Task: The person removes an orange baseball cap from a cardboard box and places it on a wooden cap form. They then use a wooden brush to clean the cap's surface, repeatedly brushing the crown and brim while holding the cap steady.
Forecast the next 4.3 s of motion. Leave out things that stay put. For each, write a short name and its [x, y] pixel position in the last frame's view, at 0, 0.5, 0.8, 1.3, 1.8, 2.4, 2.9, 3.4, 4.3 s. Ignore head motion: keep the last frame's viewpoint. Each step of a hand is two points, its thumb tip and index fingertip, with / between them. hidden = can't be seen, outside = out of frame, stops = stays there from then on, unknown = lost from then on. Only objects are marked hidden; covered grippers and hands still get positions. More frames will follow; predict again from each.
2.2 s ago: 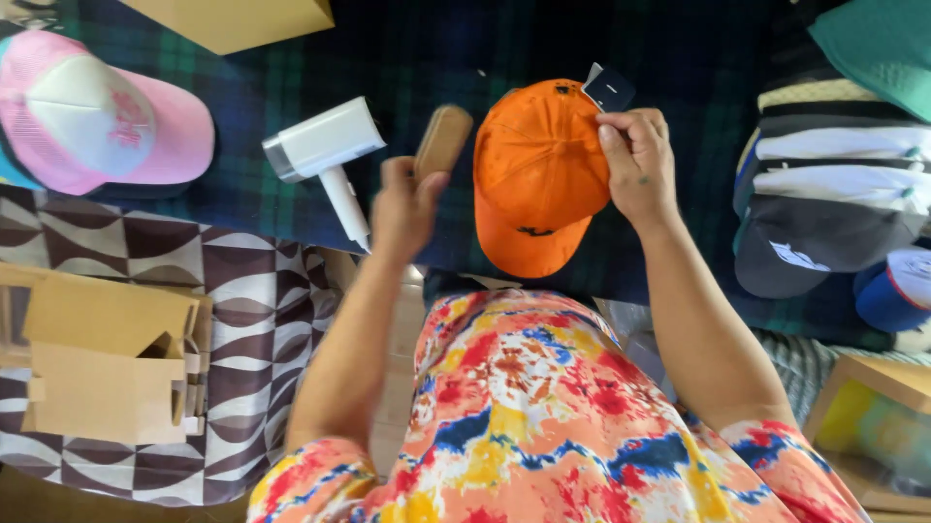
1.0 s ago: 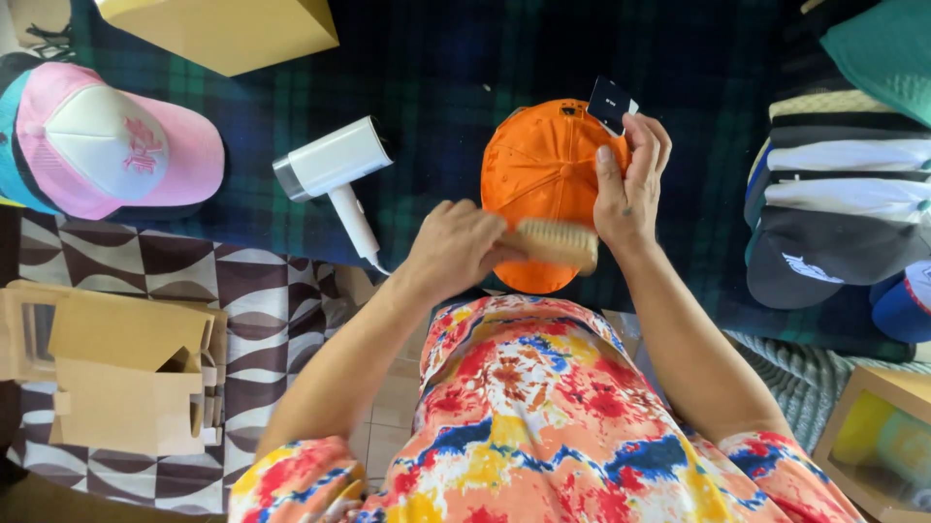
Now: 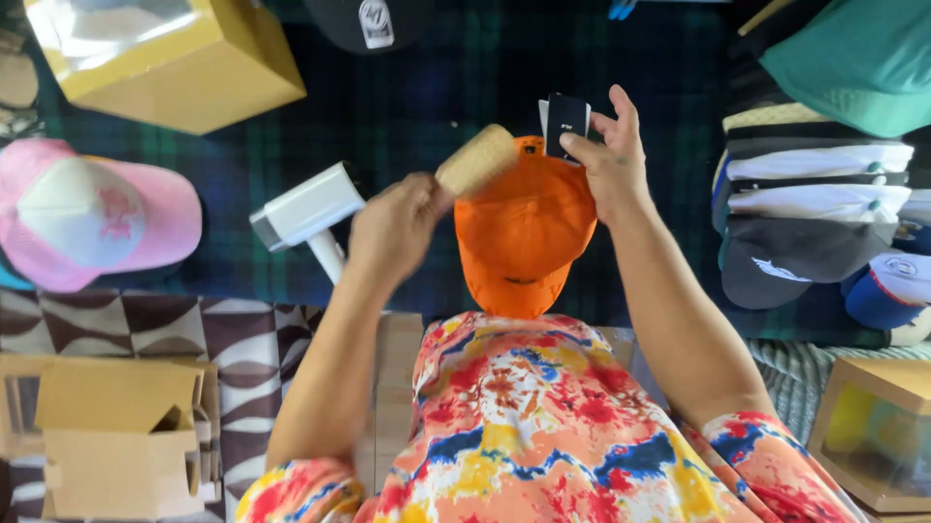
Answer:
wooden brush: [477, 160] [505, 138] [563, 140] [564, 129] [510, 145] [467, 124] [515, 168] [489, 181] [436, 226]
black and white cap hang tags: [566, 125] [564, 199] [565, 197] [568, 194] [567, 195] [576, 149] stops
left hand: [452, 204]/[445, 202] [466, 166]/[463, 152] [523, 150]/[511, 149] [528, 130]/[518, 139] [471, 181]/[480, 150] [446, 166]/[440, 152] [479, 207]/[473, 169] [474, 241]/[465, 204] [439, 264]/[425, 235]
right hand: [569, 137]/[618, 94] [562, 247]/[560, 235] [511, 274]/[513, 273] [508, 261]/[512, 264] [507, 266]/[511, 266] [503, 270]/[505, 269] [502, 273]/[506, 272] [538, 242]/[542, 226] [543, 238]/[559, 197]

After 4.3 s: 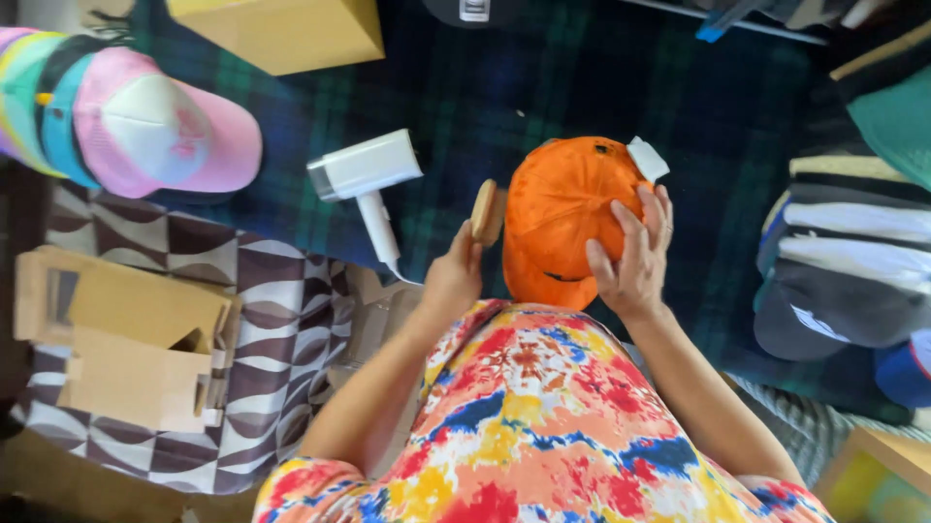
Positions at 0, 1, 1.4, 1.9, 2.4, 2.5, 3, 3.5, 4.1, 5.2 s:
wooden brush: [487, 212] [575, 127] [574, 117] [581, 175] [579, 231] [534, 222] [532, 251] [506, 295] [615, 309] [652, 295]
left hand: [483, 249]/[474, 219] [528, 162]/[541, 135] [538, 134]/[543, 126] [529, 217]/[537, 180] [531, 275]/[533, 242] [512, 274]/[505, 235] [540, 292]/[536, 280] [468, 257]/[491, 251] [504, 255]/[511, 265] [524, 287]/[520, 281]
right hand: [594, 243]/[619, 206] [590, 246]/[620, 209] [593, 248]/[623, 211] [596, 247]/[633, 209] [604, 240]/[618, 228] [612, 233]/[616, 219] [535, 311]/[533, 278] [537, 326]/[554, 319] [634, 341]/[642, 343] [651, 328]/[667, 332]

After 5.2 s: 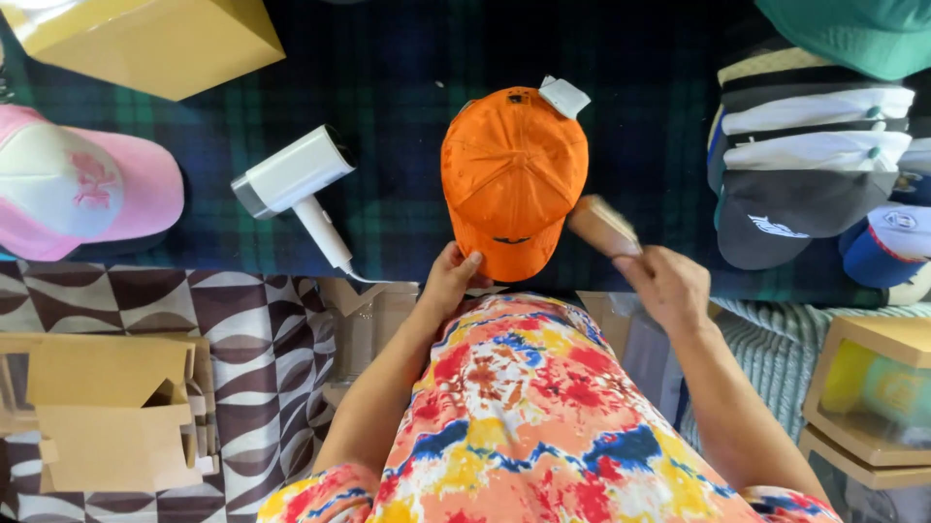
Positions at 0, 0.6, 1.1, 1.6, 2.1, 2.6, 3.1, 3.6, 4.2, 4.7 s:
wooden brush: [604, 228] [599, 149] [567, 119] [601, 151] [591, 148] [611, 166] [572, 101] [537, 62] [510, 59] [582, 106]
black and white cap hang tags: [564, 97] [564, 97] [564, 97] [564, 97] [564, 97] [584, 71] [545, 146] stops
left hand: [478, 250]/[475, 246] [472, 249]/[453, 235] [533, 233]/[520, 192] [532, 234]/[520, 191] [526, 154]/[504, 128] [558, 69]/[562, 28] [521, 174]/[541, 165] [529, 182]/[537, 166] stops
right hand: [609, 261]/[626, 262] [597, 198]/[590, 219] [583, 189]/[595, 159] [607, 201]/[594, 200] [607, 190]/[593, 193] [619, 204]/[608, 204] [609, 136]/[606, 121] [573, 67]/[572, 60] [552, 61]/[549, 64] [608, 118]/[610, 103]

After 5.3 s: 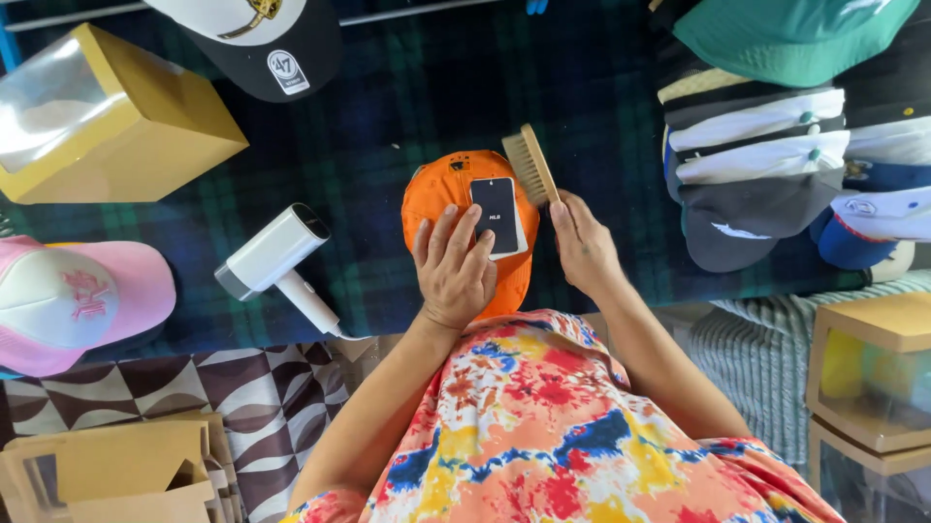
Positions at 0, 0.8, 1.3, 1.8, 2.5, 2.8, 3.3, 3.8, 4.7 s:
wooden brush: [529, 164] [540, 214] [533, 174] [547, 190] [476, 164] [468, 191] [481, 144] [412, 182] [462, 143]
black and white cap hang tags: [496, 216] [496, 215] [495, 217] [491, 213] [462, 170] stops
left hand: [478, 251]/[490, 235] [481, 251]/[492, 234] [478, 252]/[489, 234] [479, 251]/[490, 235] [488, 273]/[477, 246] [493, 286]/[479, 252] [494, 284]/[482, 251] [465, 225]/[453, 195] [434, 157]/[440, 142]
right hand: [558, 203]/[549, 197] [562, 257]/[560, 233] [560, 187]/[556, 182] [572, 223]/[568, 211] [521, 192]/[520, 160] [516, 214]/[513, 173] [525, 149]/[525, 131] [466, 235]/[472, 203] [492, 222]/[486, 213]

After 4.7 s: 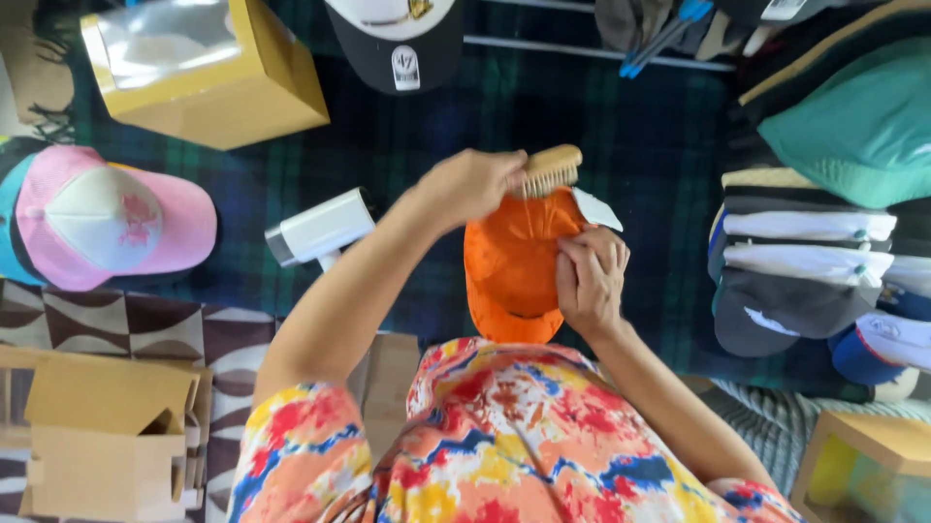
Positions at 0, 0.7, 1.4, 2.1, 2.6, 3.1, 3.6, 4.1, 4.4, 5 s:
wooden brush: [548, 170] [526, 199] [522, 148] [467, 197] [449, 254] [458, 255] [494, 228] [531, 219] [538, 217] [450, 238]
left hand: [521, 177]/[526, 164] [495, 232]/[501, 202] [501, 166]/[500, 161] [448, 247]/[446, 207] [451, 287]/[437, 264] [457, 302]/[443, 267] [472, 274]/[460, 237] [490, 254]/[492, 217] [493, 246]/[497, 214] [448, 285]/[431, 254]
right hand: [562, 251]/[559, 241] [563, 246]/[562, 240] [564, 245]/[560, 239] [564, 246]/[564, 239] [565, 243]/[567, 221] [563, 243]/[565, 221] [565, 243]/[567, 221] [564, 243]/[577, 218] [563, 244]/[577, 221] [563, 243]/[588, 203]

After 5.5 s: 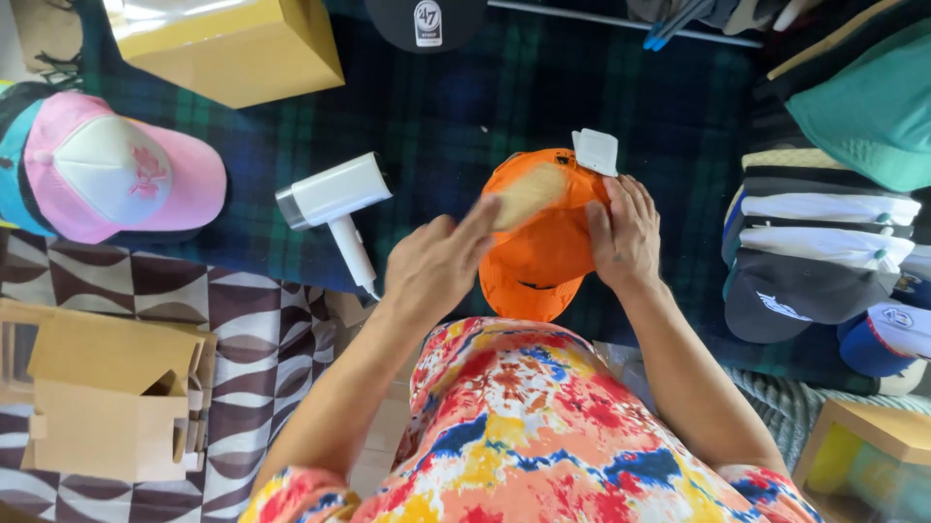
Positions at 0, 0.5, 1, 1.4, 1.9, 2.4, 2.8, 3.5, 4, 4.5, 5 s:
wooden brush: [528, 196] [532, 135] [550, 133] [534, 138] [501, 148] [486, 207] [479, 233] [464, 221] [525, 198] [491, 169] [471, 189]
black and white cap hang tags: [595, 151] [595, 151] [618, 141] [613, 163] [607, 190] [600, 159] stops
left hand: [488, 240]/[491, 198] [495, 164]/[494, 144] [527, 142]/[520, 145] [516, 141]/[513, 146] [472, 202]/[473, 167] [481, 263]/[468, 225] [473, 287]/[462, 253] [464, 280]/[453, 248] [487, 247]/[484, 212] [471, 225]/[465, 190] [452, 200]/[449, 182]
right hand: [592, 205]/[611, 178] [600, 204]/[610, 180] [573, 187]/[586, 155] [583, 198]/[597, 172] [590, 197]/[616, 165] [581, 227]/[586, 212] [586, 226]/[596, 205] [577, 229]/[592, 201] stops

